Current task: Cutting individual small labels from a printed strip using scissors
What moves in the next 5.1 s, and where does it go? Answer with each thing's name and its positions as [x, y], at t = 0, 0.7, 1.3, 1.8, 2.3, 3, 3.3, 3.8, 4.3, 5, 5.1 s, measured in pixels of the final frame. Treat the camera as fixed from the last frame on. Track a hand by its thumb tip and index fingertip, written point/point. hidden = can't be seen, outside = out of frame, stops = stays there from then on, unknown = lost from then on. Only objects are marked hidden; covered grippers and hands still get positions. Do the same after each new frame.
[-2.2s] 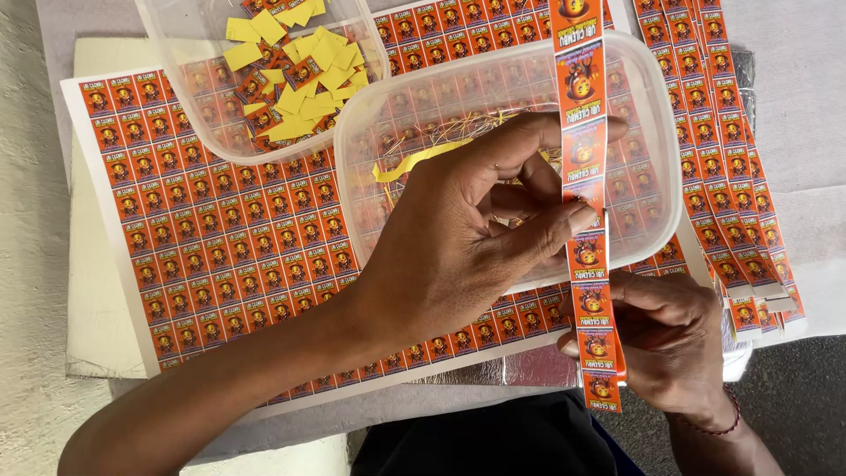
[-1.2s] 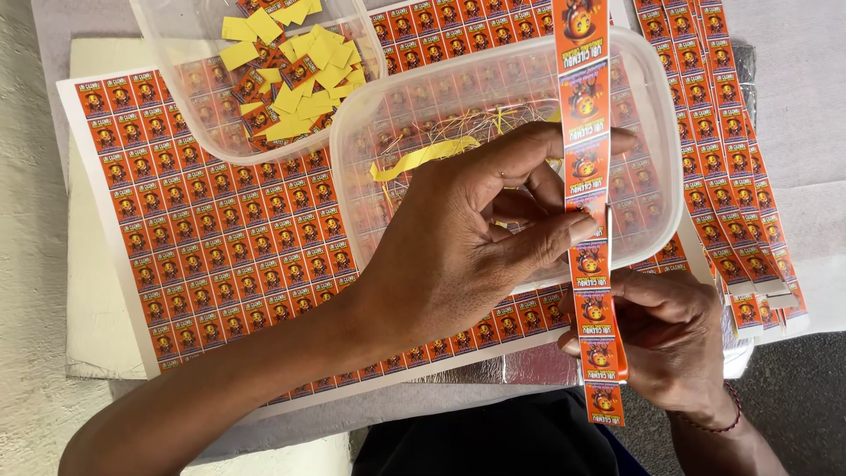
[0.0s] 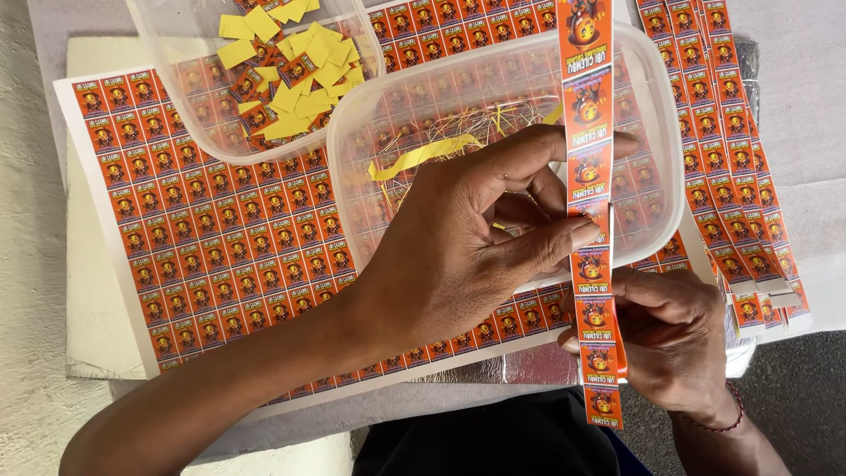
orange printed label strip: [591, 218] [594, 222] [595, 225] [597, 227] [585, 228] [586, 230] [585, 232] [583, 235] [579, 236] [583, 240] [584, 245]
left hand: [601, 229]/[634, 148] [610, 239]/[640, 155] [609, 247]/[622, 169] [614, 260]/[581, 209] [590, 216]/[618, 162] [599, 219]/[569, 216] [599, 221]/[622, 143] [599, 225]/[631, 154] [593, 230]/[604, 181] [597, 233]/[588, 210] [601, 240]/[631, 158]
right hand: [562, 345]/[568, 291] [562, 346]/[572, 286] [562, 344]/[573, 289] [561, 342]/[580, 313] [559, 346]/[567, 306] [559, 346]/[566, 303] [560, 348]/[566, 297] [557, 345]/[568, 302] [565, 336]/[570, 289] stops

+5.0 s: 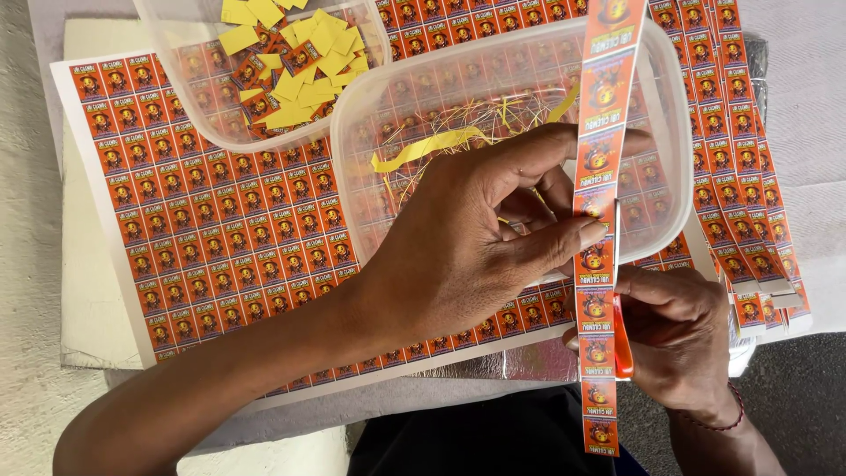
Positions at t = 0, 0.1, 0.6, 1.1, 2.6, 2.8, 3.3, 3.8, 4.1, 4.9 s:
orange printed label strip: [594, 235] [595, 241] [599, 240] [596, 238] [596, 246] [596, 246] [597, 248] [599, 250] [601, 253] [604, 254]
left hand: [608, 229]/[600, 205] [612, 236]/[645, 153] [620, 239]/[638, 176] [601, 203]/[610, 165] [610, 220]/[624, 174] [609, 222]/[623, 167] [613, 228]/[623, 196] [615, 227]/[639, 167] [620, 236]/[570, 228] [623, 239]/[635, 189]
right hand: [564, 343]/[575, 282] [569, 336]/[574, 280] [575, 337]/[573, 279] [562, 347]/[571, 275] [563, 346]/[573, 298] [562, 344]/[574, 299] [564, 344]/[578, 296] [567, 342]/[575, 286] [576, 332]/[571, 291] [566, 344]/[577, 287]

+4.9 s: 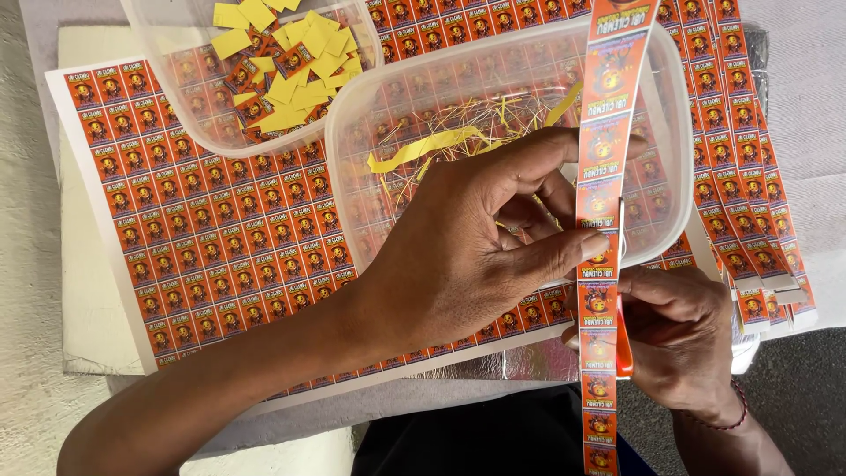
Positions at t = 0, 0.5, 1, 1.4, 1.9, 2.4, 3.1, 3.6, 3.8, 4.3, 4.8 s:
orange printed label strip: [598, 255] [591, 256] [593, 260] [593, 260] [596, 265] [600, 272] [592, 270] [594, 269] [594, 269] [591, 272] [595, 283]
clear plastic tub of thin trimmings: [509, 151] [509, 151] [509, 151] [509, 151] [509, 151] [516, 179] [504, 166] stops
left hand: [616, 240]/[627, 189] [598, 211]/[612, 151] [603, 214]/[585, 205] [599, 215]/[588, 204] [607, 223]/[585, 214] [606, 233]/[635, 166] [593, 229]/[595, 194] [593, 234]/[604, 186] [589, 235]/[612, 180] [616, 240]/[596, 168] [591, 206]/[593, 166]
right hand: [564, 344]/[575, 287] [560, 344]/[573, 302] [563, 344]/[573, 307] [564, 346]/[570, 291] [564, 341]/[574, 314] [571, 366]/[576, 312] [560, 352]/[577, 274] [560, 344]/[575, 302] [559, 344]/[574, 286] [564, 352]/[579, 289] [563, 345]/[584, 321]

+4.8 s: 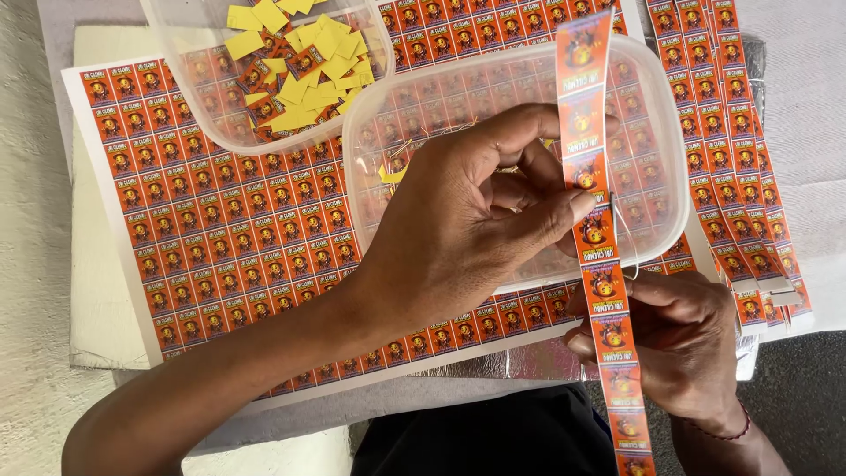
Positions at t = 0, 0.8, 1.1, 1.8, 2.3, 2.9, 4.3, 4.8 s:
orange printed label strip: [603, 278] [596, 277] [598, 278] [594, 284] [595, 287] [596, 287] [603, 297] [606, 297]
left hand: [599, 204]/[601, 166] [592, 207]/[589, 191] [592, 207]/[587, 191] [599, 212]/[607, 177] [593, 217]/[613, 180] [593, 217]/[595, 197] [598, 238]/[600, 222] [606, 240]/[622, 162]
right hand: [567, 343]/[587, 320] [567, 354]/[581, 286] [571, 351]/[582, 290] [576, 346]/[583, 282] [577, 343]/[584, 276] [571, 343]/[574, 276] stops

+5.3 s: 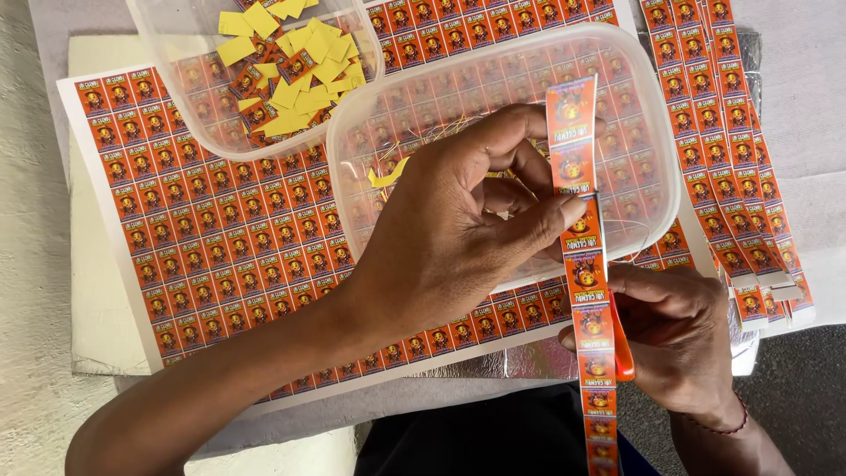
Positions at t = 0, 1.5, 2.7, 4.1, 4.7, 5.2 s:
orange printed label strip: [590, 301] [590, 306] [589, 313] [592, 317] stops
left hand: [581, 207]/[582, 173] [586, 218]/[556, 216] [587, 235]/[602, 204] [585, 210]/[589, 166] [582, 220]/[594, 156] [578, 223]/[596, 153]

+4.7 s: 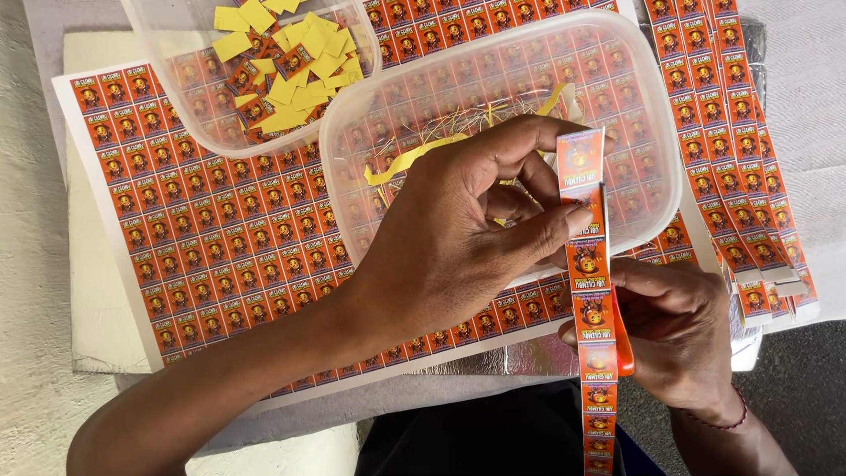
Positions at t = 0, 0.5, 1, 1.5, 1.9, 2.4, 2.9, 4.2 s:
left hand: [581, 216]/[594, 151] [577, 219]/[596, 148] [579, 227]/[600, 155] [589, 232]/[607, 169] [589, 234]/[601, 173] [592, 240]/[606, 201] [598, 234]/[621, 142] [586, 221]/[620, 157]

